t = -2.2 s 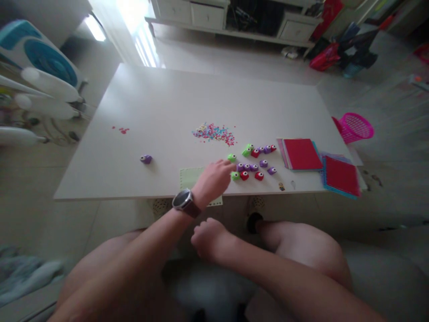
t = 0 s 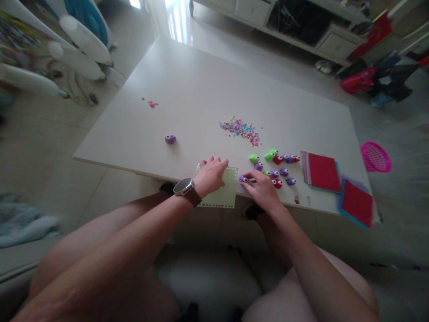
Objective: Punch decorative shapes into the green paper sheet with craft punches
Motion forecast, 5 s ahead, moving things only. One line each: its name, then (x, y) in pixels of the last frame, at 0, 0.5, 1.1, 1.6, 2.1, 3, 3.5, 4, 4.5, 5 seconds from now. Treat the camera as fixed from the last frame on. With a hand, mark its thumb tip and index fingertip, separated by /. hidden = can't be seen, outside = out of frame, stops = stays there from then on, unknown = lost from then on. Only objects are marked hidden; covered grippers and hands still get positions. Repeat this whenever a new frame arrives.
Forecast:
small purple craft punch: (242, 180) (242, 179) (241, 182) (239, 182) (237, 181) (238, 180) (248, 175) (257, 179) stops
left hand: (222, 182)/(226, 169) (224, 183)/(226, 170) (224, 184)/(227, 169) (224, 183)/(226, 173) (223, 182)/(225, 178) (230, 190)/(226, 177) stops
right hand: (243, 182)/(243, 180) (241, 182)/(243, 181) (240, 185)/(240, 183) (239, 180)/(239, 181) (237, 180)/(238, 181) (236, 181)/(238, 181) (245, 177)/(245, 173) (258, 181)/(253, 179) (253, 178)/(243, 167) (263, 168)/(258, 162)

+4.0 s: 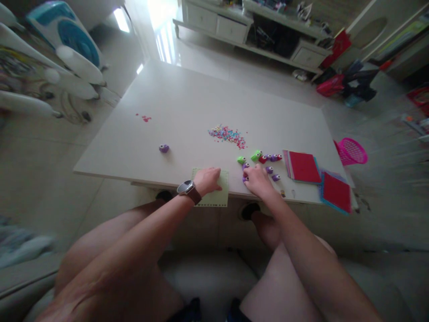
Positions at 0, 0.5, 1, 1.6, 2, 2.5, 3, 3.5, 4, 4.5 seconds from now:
left hand: (221, 189)/(218, 180) (221, 190)/(217, 180) (221, 189)/(217, 180) (221, 189)/(217, 181) (221, 189)/(217, 181) (221, 187)/(217, 180) (219, 178)/(218, 168) stops
right hand: (247, 180)/(243, 179) (242, 177)/(233, 169) (250, 168)/(246, 163) (246, 169)/(242, 163) (252, 168)/(248, 162) (255, 168)/(251, 164) (263, 170)/(259, 168) (248, 180)/(248, 177) (251, 173)/(256, 172) (260, 179)/(259, 177)

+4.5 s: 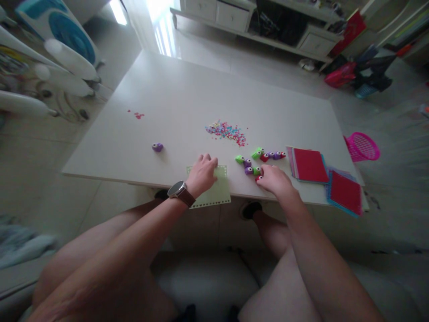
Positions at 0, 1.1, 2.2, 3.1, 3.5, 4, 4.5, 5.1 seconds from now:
small red craft punch: (259, 179) (236, 175) (232, 181) (232, 179) (231, 180) stops
right hand: (261, 179)/(260, 176) (238, 179)/(236, 177) (236, 184)/(232, 183) (235, 181)/(233, 181) (234, 183)/(233, 182) (235, 182)/(234, 182) (235, 183)/(232, 182) (231, 183)/(229, 180)

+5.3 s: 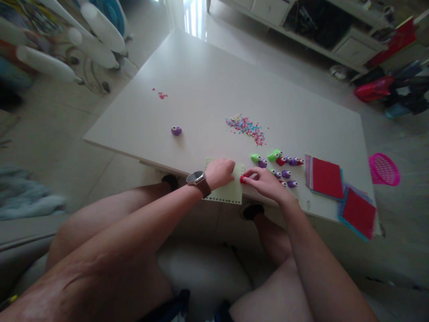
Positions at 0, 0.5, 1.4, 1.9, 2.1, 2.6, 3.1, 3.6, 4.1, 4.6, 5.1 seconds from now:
small red craft punch: (243, 180) (243, 180) (247, 179) (247, 179) (250, 178) (260, 175) (256, 183) (252, 180) (252, 168) (208, 147) (189, 134)
left hand: (231, 176)/(230, 174) (231, 177)/(231, 174) (251, 178)/(231, 175) (247, 181)/(233, 175) (234, 182)/(232, 173) (231, 175)/(231, 172) (226, 179)/(224, 174) (226, 179)/(224, 174) (248, 166)/(246, 165) (209, 152)/(210, 149) (200, 147)/(202, 146)
right hand: (242, 179)/(242, 180) (243, 180)/(242, 180) (242, 180)/(243, 180) (241, 180)/(243, 180) (248, 178)/(249, 177) (259, 178)/(255, 178) (256, 187)/(249, 183) (252, 182)/(248, 160) (250, 172)/(248, 155) (233, 171)/(230, 158) (231, 178)/(226, 176)

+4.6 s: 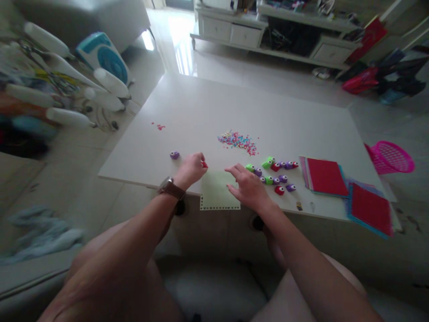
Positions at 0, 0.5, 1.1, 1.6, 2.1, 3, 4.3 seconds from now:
small red craft punch: (204, 165) (185, 156) (164, 147) stops
small green craft punch: (250, 168) (250, 168) (250, 168) (250, 168) (248, 176) (246, 183) (240, 186)
left hand: (206, 169)/(206, 166) (196, 166)/(199, 165) (193, 163)/(188, 156) (218, 185)/(219, 172) (216, 186)/(218, 172) (215, 180)/(220, 176) (218, 178)/(225, 166)
right hand: (229, 184)/(224, 173) (228, 191)/(223, 189) (228, 194)/(225, 193) (254, 175)/(249, 170) (255, 179)/(245, 176) (248, 185)/(245, 184) (242, 189)/(240, 186)

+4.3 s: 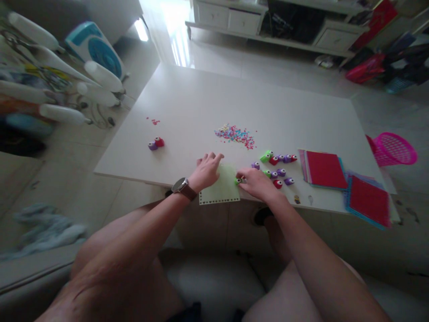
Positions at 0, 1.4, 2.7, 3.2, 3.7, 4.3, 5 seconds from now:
small green craft punch: (238, 181) (238, 179) (251, 178) stops
left hand: (216, 173)/(222, 160) (239, 179)/(224, 182) (223, 185)/(223, 181) (223, 185)/(223, 181) (223, 185)/(223, 182) (222, 187)/(223, 183) (226, 183)/(227, 179)
right hand: (240, 184)/(237, 181) (235, 181)/(235, 179) (256, 178)/(251, 177) (248, 181)/(240, 174) (249, 178)/(244, 171) (240, 162)/(236, 149) (258, 181)/(250, 176)

